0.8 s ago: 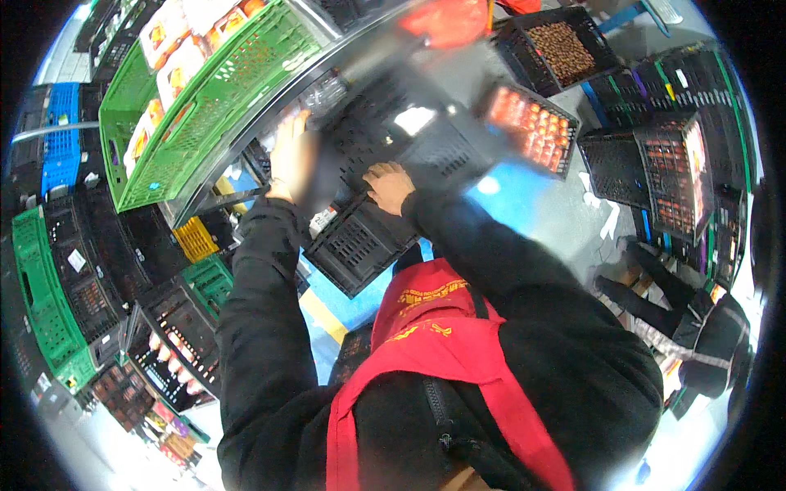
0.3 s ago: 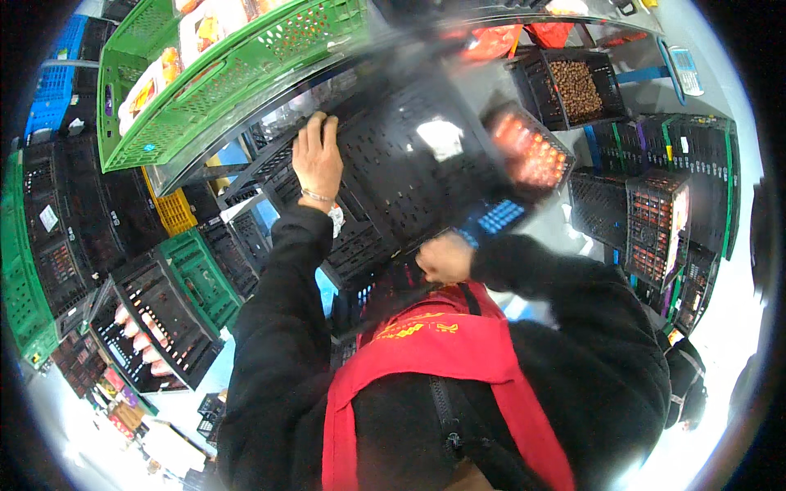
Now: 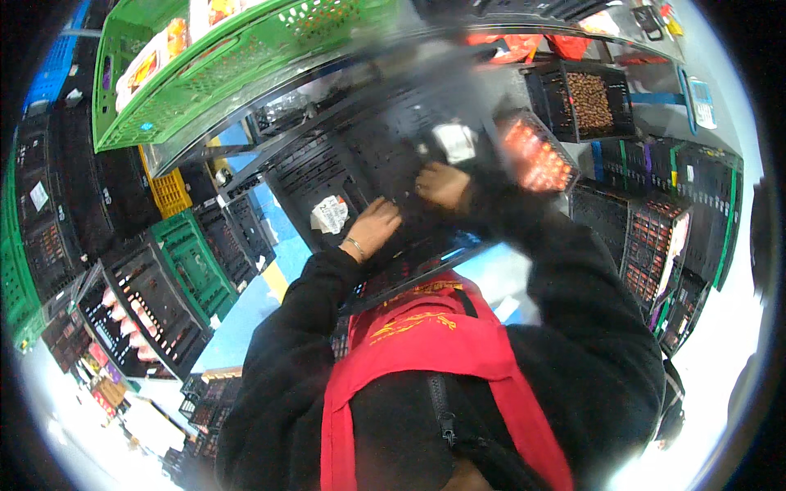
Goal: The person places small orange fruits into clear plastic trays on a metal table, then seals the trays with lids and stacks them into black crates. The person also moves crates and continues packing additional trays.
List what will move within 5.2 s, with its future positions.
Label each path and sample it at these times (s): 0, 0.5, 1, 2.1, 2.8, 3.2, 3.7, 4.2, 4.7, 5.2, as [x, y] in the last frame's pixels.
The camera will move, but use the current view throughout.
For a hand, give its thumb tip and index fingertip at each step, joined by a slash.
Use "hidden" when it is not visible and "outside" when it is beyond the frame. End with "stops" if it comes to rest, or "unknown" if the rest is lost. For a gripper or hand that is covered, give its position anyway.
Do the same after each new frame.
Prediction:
black folding crate with torn white labels: [387, 184] [380, 182] [384, 189] [622, 223] [635, 225] [630, 211] [621, 190] [542, 177] [444, 136] [460, 128]
black folding crate with small white sticker: hidden hidden hidden [383, 185] [386, 182] [343, 278] [307, 369] [328, 375] [394, 387] [444, 343]
left hand: [390, 226]/[396, 218] [384, 242]/[369, 244] [285, 255]/[259, 232] [331, 237]/[337, 238] [363, 244]/[364, 231] [305, 352]/[305, 338] [304, 426]/[294, 425] [328, 414]/[311, 415] [423, 427]/[396, 437] [473, 382]/[445, 391]
right hand: [432, 196]/[425, 192] [445, 186]/[454, 186] [522, 150]/[511, 125] [739, 264]/[726, 235] [681, 237]/[674, 232] [673, 219]/[664, 218] [670, 189]/[660, 202] [592, 150]/[581, 174] [484, 106]/[476, 127] [490, 110]/[486, 129]

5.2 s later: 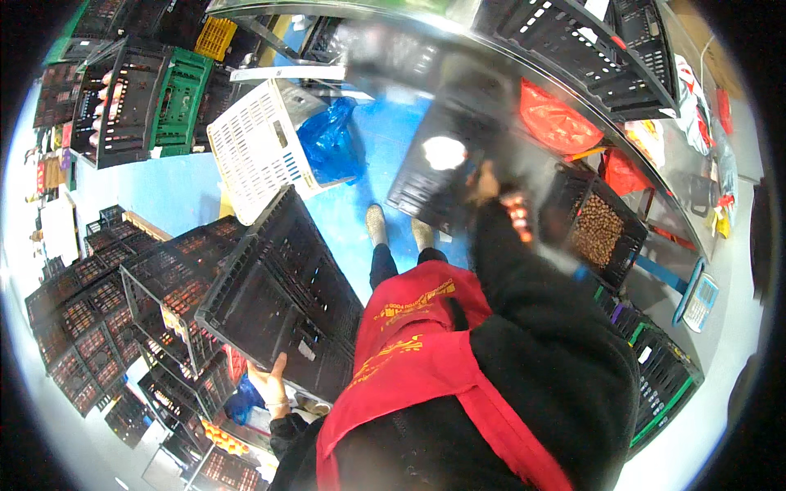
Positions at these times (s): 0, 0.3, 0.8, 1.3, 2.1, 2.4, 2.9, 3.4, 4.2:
black folding crate with torn white labels: [452, 153] [477, 169] [481, 154] stops
black folding crate with small white sticker: [285, 298] [304, 271] [362, 224] [340, 227] [301, 171] [295, 177] [265, 164] [270, 176] [263, 187]
left hand: [283, 356]/[257, 343] [307, 333]/[281, 318] [348, 300]/[322, 287] [288, 269]/[253, 205] [303, 104]/[286, 95] [286, 189]/[282, 173] [242, 159]/[238, 139] [256, 186]/[259, 174] [218, 236]/[218, 223]
right hand: [488, 157]/[474, 171] [511, 177]/[504, 190] [390, 165]/[391, 178] [494, 172]/[482, 137] [401, 148]/[422, 144] [391, 137]/[413, 142] [309, 188]/[297, 179] [290, 252]/[296, 247] [317, 191]/[318, 180]

